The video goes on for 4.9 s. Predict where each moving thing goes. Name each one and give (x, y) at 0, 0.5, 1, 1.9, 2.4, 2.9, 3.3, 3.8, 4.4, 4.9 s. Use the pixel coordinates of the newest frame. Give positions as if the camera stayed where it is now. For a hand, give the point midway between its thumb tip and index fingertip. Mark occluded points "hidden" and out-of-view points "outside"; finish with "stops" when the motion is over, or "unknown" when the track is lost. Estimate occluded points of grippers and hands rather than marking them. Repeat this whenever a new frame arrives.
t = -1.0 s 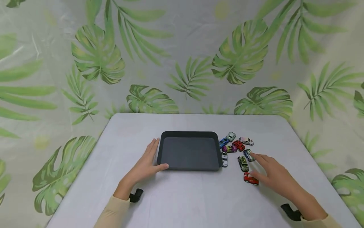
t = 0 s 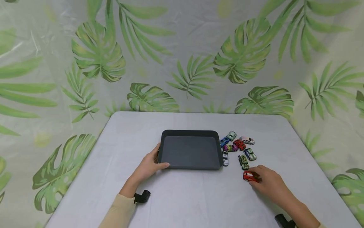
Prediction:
red toy car with white patch: (251, 177) (248, 173) (241, 160) (211, 140) (190, 132) (179, 132) (173, 136) (171, 140) stops
right hand: (250, 176) (247, 173) (240, 160) (210, 140) (190, 134) (180, 132) (175, 136) (173, 140) (173, 143) (177, 137)

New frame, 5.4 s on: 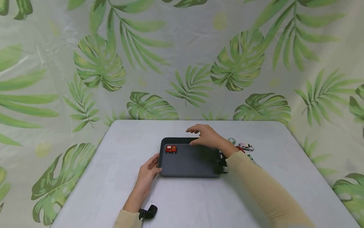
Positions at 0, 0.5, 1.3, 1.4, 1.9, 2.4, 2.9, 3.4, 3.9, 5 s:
green and black toy car: (243, 167) (243, 167) (243, 167) (243, 167) (243, 167) (244, 168) (240, 166) (239, 163) (233, 156) (203, 146)
right hand: (190, 137) (213, 139) (233, 157) (236, 159) (241, 166) (241, 168) (240, 166) (244, 164) (240, 158) (207, 147)

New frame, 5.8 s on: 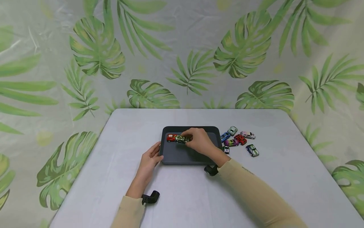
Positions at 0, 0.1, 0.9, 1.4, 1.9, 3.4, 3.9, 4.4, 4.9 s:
green and black toy car: (182, 139) (181, 140) (173, 146) stops
right hand: (186, 139) (184, 140) (177, 146) (178, 146) (178, 145) (218, 135) (238, 138) (249, 142) (252, 147)

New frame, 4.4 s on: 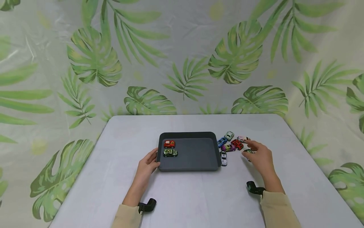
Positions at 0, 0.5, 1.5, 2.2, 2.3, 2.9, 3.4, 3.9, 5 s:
blue and silver toy car with green stripe: (248, 153) (249, 153) (248, 153) (250, 151) (249, 151) (238, 145) (225, 142) (207, 144) (175, 159)
right hand: (246, 146) (249, 151) (250, 154) (251, 152) (250, 151) (240, 145) (227, 142) (209, 144) (177, 159)

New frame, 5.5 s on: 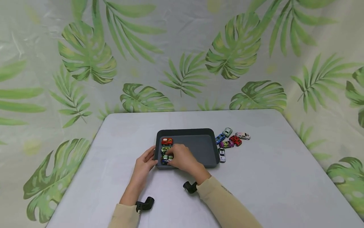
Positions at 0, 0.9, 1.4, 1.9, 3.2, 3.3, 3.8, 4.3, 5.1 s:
right hand: (169, 159) (169, 160) (171, 157) (176, 150) (221, 142) (223, 144) (224, 152) (222, 153) (232, 155)

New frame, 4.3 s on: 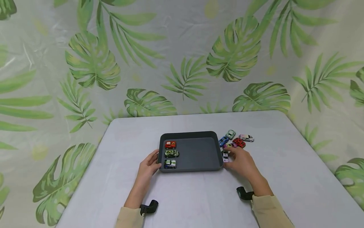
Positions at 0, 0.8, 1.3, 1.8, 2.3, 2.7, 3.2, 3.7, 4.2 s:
white and black toy police car: (226, 156) (232, 159) (232, 158) (233, 158) (231, 155) (230, 154) (226, 147) (206, 145) (193, 139)
right hand: (226, 156) (236, 157) (234, 157) (234, 158) (233, 156) (232, 153) (227, 146) (207, 144) (194, 138)

